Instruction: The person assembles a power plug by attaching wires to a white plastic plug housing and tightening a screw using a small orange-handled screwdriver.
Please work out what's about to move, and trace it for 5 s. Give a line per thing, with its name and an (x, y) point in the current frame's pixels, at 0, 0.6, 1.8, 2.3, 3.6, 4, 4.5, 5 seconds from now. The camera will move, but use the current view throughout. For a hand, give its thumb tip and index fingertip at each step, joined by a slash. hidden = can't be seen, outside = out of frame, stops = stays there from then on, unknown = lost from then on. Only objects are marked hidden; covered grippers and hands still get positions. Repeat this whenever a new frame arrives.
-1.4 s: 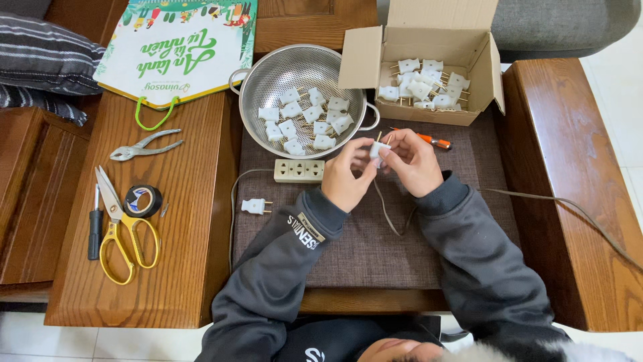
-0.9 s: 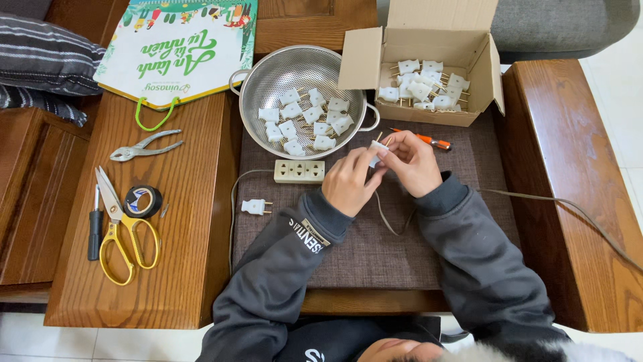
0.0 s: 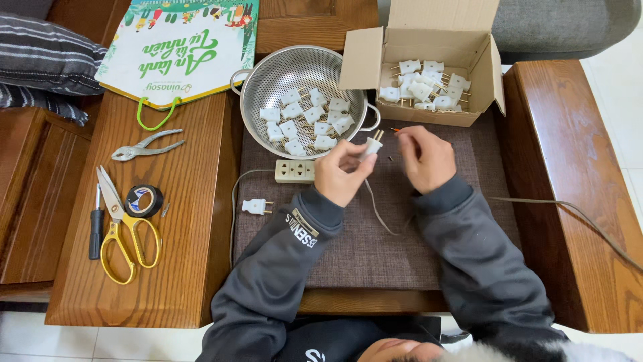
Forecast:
white two-pin plug with grey cord: (372, 147) (360, 137) (376, 145) (379, 150) (370, 142) (370, 142) (366, 139) (369, 115)
left hand: (375, 159)/(367, 149) (358, 144)/(356, 141) (372, 150)/(370, 147) (373, 152)/(372, 152) (364, 143)/(365, 147) (364, 143)/(364, 147) (364, 142)/(361, 143) (366, 120)/(365, 116)
right hand: (401, 135)/(397, 133) (391, 165)/(393, 160) (382, 150)/(385, 151) (385, 152)/(387, 152) (382, 152)/(376, 147) (380, 154)/(375, 143) (378, 156)/(371, 146) (378, 121)/(384, 104)

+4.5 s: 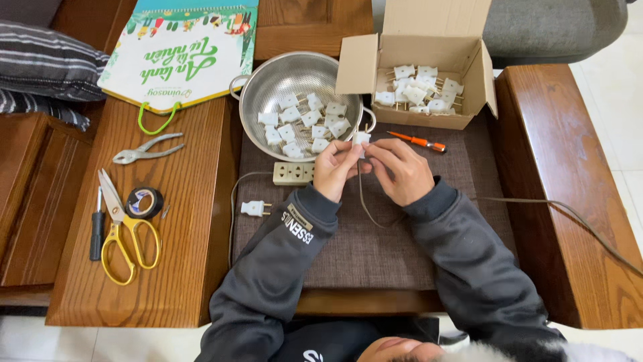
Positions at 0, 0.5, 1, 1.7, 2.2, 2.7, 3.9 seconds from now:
white two-pin plug with grey cord: (361, 142) (363, 118) (373, 103) (355, 101) (346, 95) (342, 92) (340, 88)
small orange-handled screwdriver: (419, 142) (419, 142) (415, 142) (410, 142) (409, 139) (405, 86) (407, 87)
left hand: (359, 145)/(356, 146) (361, 123)/(360, 119) (369, 105)/(371, 99) (350, 102)/(354, 100) (341, 98)/(345, 100) (338, 94)/(342, 95) (336, 94)/(338, 92)
right hand: (373, 158)/(366, 148) (372, 124)/(377, 107) (377, 102)/(370, 97) (421, 140)/(423, 140) (417, 145)/(420, 141) (413, 92)/(406, 84) (411, 91)/(414, 80)

